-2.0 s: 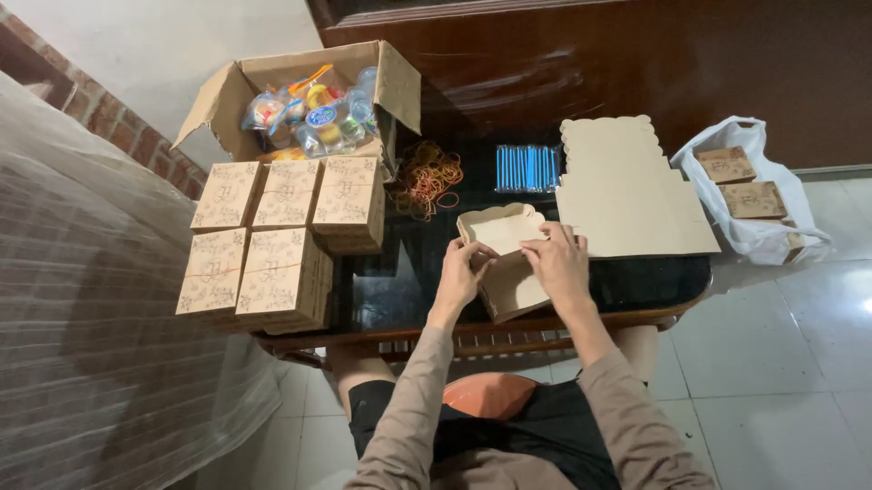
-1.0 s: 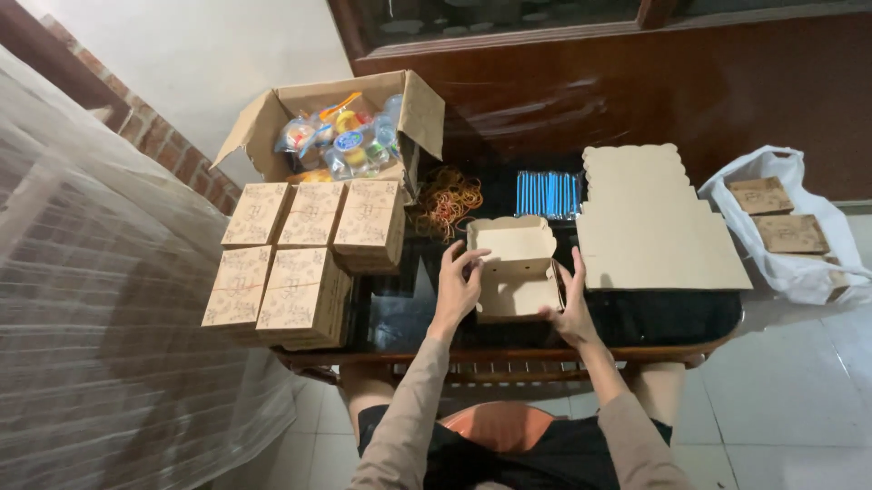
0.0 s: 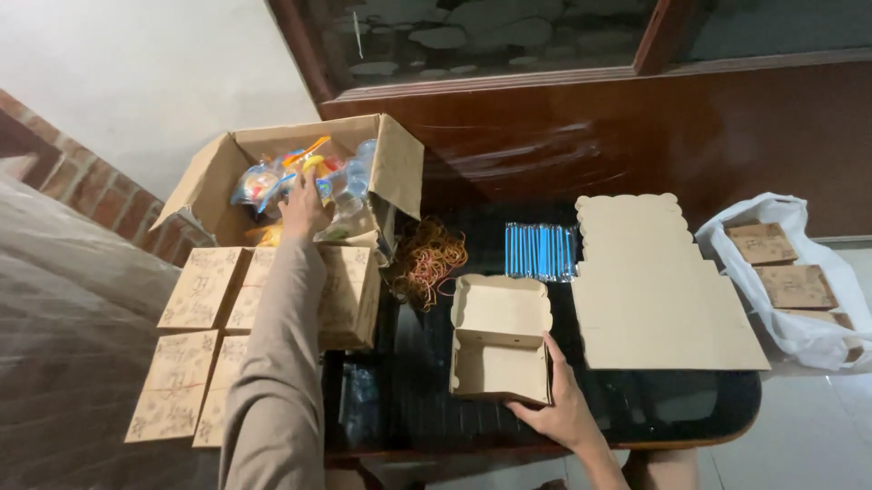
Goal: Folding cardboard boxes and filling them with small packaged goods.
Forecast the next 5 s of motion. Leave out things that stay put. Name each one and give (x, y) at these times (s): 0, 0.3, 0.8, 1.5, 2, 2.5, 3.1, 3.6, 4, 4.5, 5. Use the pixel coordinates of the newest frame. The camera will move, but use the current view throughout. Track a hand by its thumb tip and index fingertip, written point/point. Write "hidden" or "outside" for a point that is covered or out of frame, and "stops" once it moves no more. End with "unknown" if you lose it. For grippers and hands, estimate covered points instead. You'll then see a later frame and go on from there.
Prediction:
clear sealed water cup: (320, 206) (328, 198) (314, 187) (521, 364) stops
round pastry in clear and blue wrapper: (259, 186) (259, 186) (259, 186) (259, 186) (259, 186) (259, 186) (259, 186) (259, 186) (281, 175) (330, 197) (469, 318)
left hand: (333, 206)/(314, 168) (328, 208)/(312, 181) (331, 190)/(307, 169) (542, 365)/(502, 338) (532, 367)/(505, 342) (506, 358)/(497, 354) (344, 267)/(337, 260) (252, 201)/(233, 188) (279, 190)/(265, 182) (314, 203)/(331, 213) (464, 328)/(432, 288)
right hand: (508, 408)/(545, 333) (510, 405)/(543, 336) (508, 409)/(553, 335) (504, 426)/(543, 337) (507, 421)/(551, 342) (503, 423)/(551, 343) (502, 418)/(549, 336) (503, 410)/(546, 334) (504, 411)/(548, 336) (500, 406)/(542, 333) (502, 401)/(547, 335)

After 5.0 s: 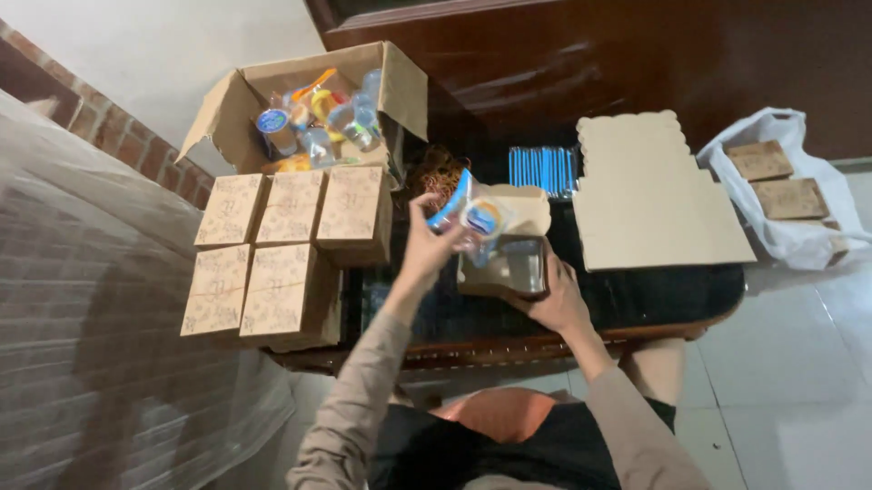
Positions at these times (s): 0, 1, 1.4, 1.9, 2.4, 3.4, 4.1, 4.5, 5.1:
round pastry in clear and blue wrapper: (471, 218) (496, 256) (492, 257) (496, 264) (482, 265) stops
small dark blue snack packet: hidden hidden hidden hidden hidden (245, 131) (403, 167) (504, 261) (502, 278)
left hand: (467, 222)/(437, 192) (501, 264)/(490, 236) (489, 265)/(480, 263) (484, 253)/(479, 248) (276, 148)/(274, 160) (255, 133)/(251, 128) (398, 168)/(403, 151) (503, 263)/(510, 250) (451, 243)/(452, 239)
right hand: (504, 297)/(543, 234) (501, 309)/(544, 243) (502, 310)/(543, 241) (495, 308)/(541, 238) (500, 303)/(537, 240) (500, 301)/(535, 239) (500, 299)/(537, 235) (498, 304)/(540, 239) (527, 306)/(535, 244)

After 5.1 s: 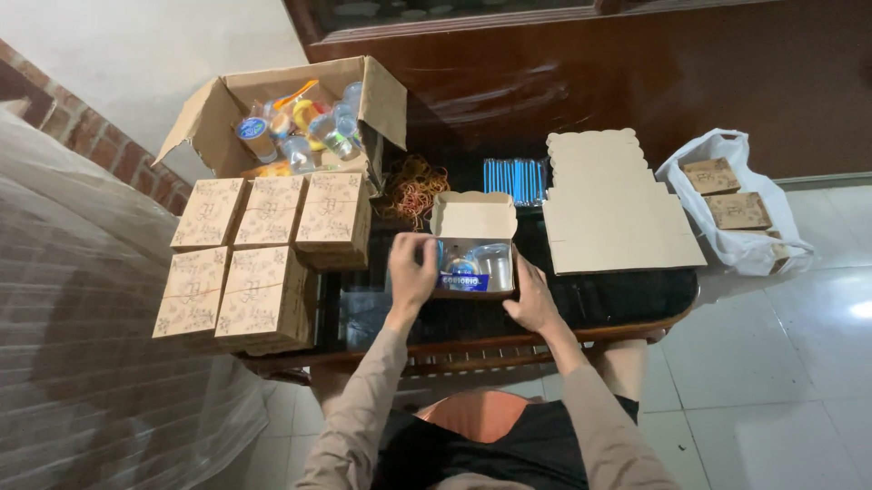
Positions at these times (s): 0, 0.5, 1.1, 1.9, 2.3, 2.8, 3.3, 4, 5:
single wrapped blue straw: (544, 181) (544, 181) (529, 179) (530, 191) (536, 189) (537, 195) (536, 191) (548, 186) (534, 205)
strip of wrapped blue straws: (514, 181) (514, 181) (503, 185) (499, 190) (504, 189) stops
left hand: (432, 243)/(434, 240) (429, 250)/(434, 252) (434, 262)/(436, 248) (512, 216)/(516, 210) (512, 215)/(523, 197) (514, 214)/(531, 198) (518, 215)/(530, 210) (517, 210)/(518, 211) (437, 223)/(430, 217)
right hand: (504, 305)/(512, 246) (539, 220)/(529, 213) (538, 196)/(543, 197) (529, 210)/(527, 217) (533, 213)/(537, 208) (531, 213)/(532, 219) (524, 208)/(527, 217) (552, 206)/(552, 211) (542, 222)/(534, 222)

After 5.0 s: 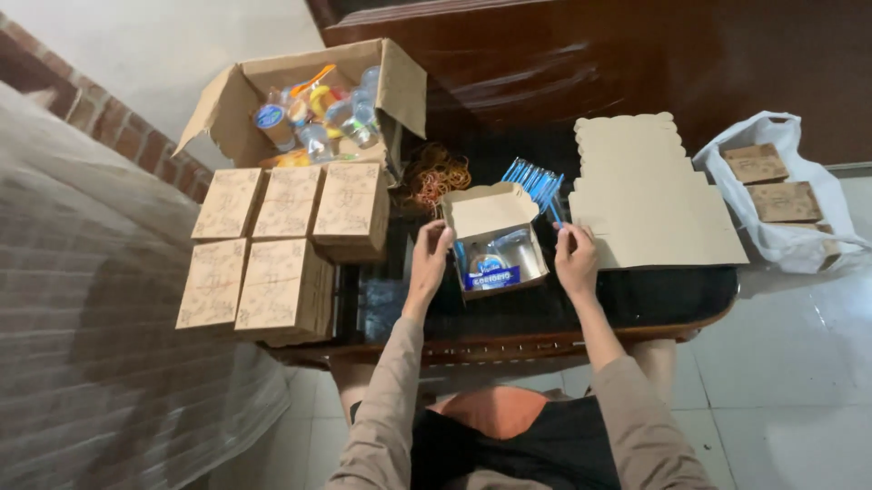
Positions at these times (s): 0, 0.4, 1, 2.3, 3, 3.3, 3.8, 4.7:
small folding kraft snack box: (495, 242) (495, 241) (499, 237) (494, 250) (496, 273) stops
single wrapped blue straw: (556, 212) (505, 265) (488, 280) (488, 280) hidden hidden hidden hidden
left hand: (450, 230)/(443, 222) (456, 243)/(453, 230) (457, 240)/(455, 228) (452, 248)/(451, 236) (435, 280)/(449, 244) (458, 326)/(463, 269) (474, 318)/(467, 280) (478, 292)/(448, 277)
right hand: (564, 229)/(556, 228) (517, 264)/(514, 261) (551, 235)/(542, 223) (533, 247)/(534, 229) (540, 264)/(524, 238) (553, 296)/(530, 258) (532, 305)/(526, 275) (486, 289)/(483, 257)

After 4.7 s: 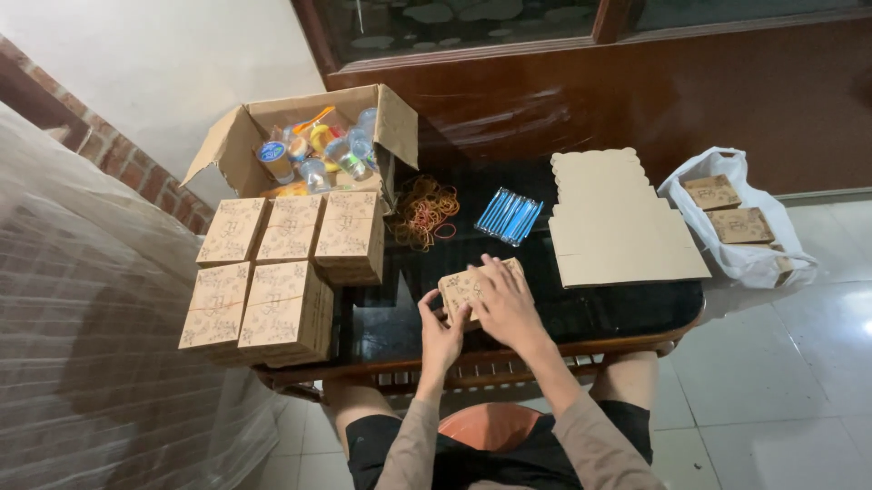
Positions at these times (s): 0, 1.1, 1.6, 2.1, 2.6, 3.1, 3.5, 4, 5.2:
small folding kraft snack box: (481, 291) (488, 291) (466, 293) (462, 287) (460, 282) (456, 279) (460, 281) (465, 288) (472, 288)
rubber band: hidden hidden hidden hidden hidden (436, 182) (438, 160) (532, 267) (540, 281)
left hand: (466, 304)/(438, 292) (456, 303)/(446, 272) (431, 306)/(427, 271) (430, 300)/(425, 266) (434, 296)/(427, 263) (432, 294)/(424, 261) (434, 296)/(426, 262) (435, 301)/(429, 266) (439, 297)/(435, 267)
right hand: (474, 301)/(470, 272) (508, 288)/(511, 264) (492, 264)/(495, 259) (462, 193)/(455, 191) (431, 176)/(429, 170) (439, 178)/(440, 167) (439, 155)/(434, 150) (542, 266)/(534, 250) (537, 273)/(533, 263)

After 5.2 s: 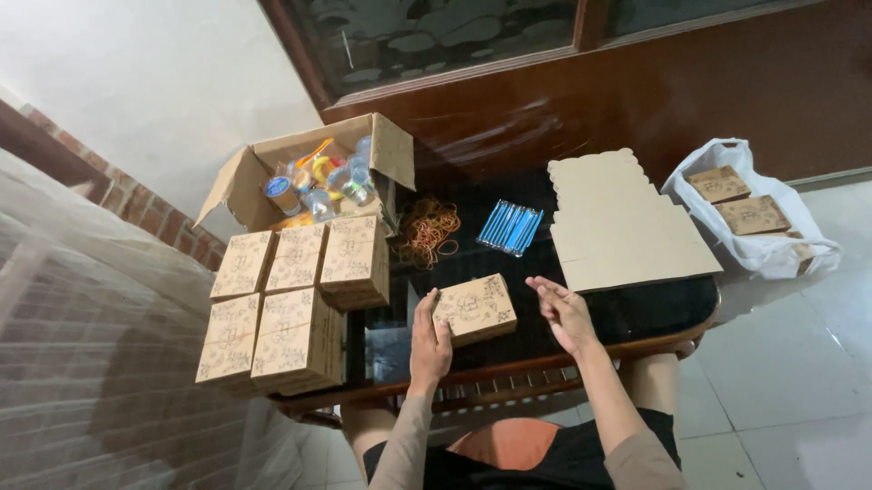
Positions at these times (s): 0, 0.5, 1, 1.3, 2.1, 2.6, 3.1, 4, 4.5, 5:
small folding kraft snack box: (474, 308) (473, 311) (447, 306) (461, 313) (461, 314) (463, 314) (461, 318) (466, 315) stops
rubber band: (544, 295) (518, 303) (491, 313) (505, 315) (496, 308) (509, 303) (497, 294) (470, 308) stops
left hand: (442, 320)/(436, 290) (479, 344)/(448, 299) (454, 332)/(415, 301) (468, 353)/(432, 306) (497, 311)/(491, 294) (516, 295)/(502, 302) (507, 261)/(506, 268) (464, 284)/(468, 288) (481, 296)/(467, 272) (484, 318)/(469, 303)
right hand: (539, 287)/(535, 278) (504, 296)/(512, 284) (469, 294)/(477, 290) (474, 292)/(488, 283) (475, 312)/(497, 285) (486, 321)/(509, 277) (471, 325)/(501, 281) (486, 319)/(497, 277) (474, 321)/(492, 283) (481, 299)/(499, 282)

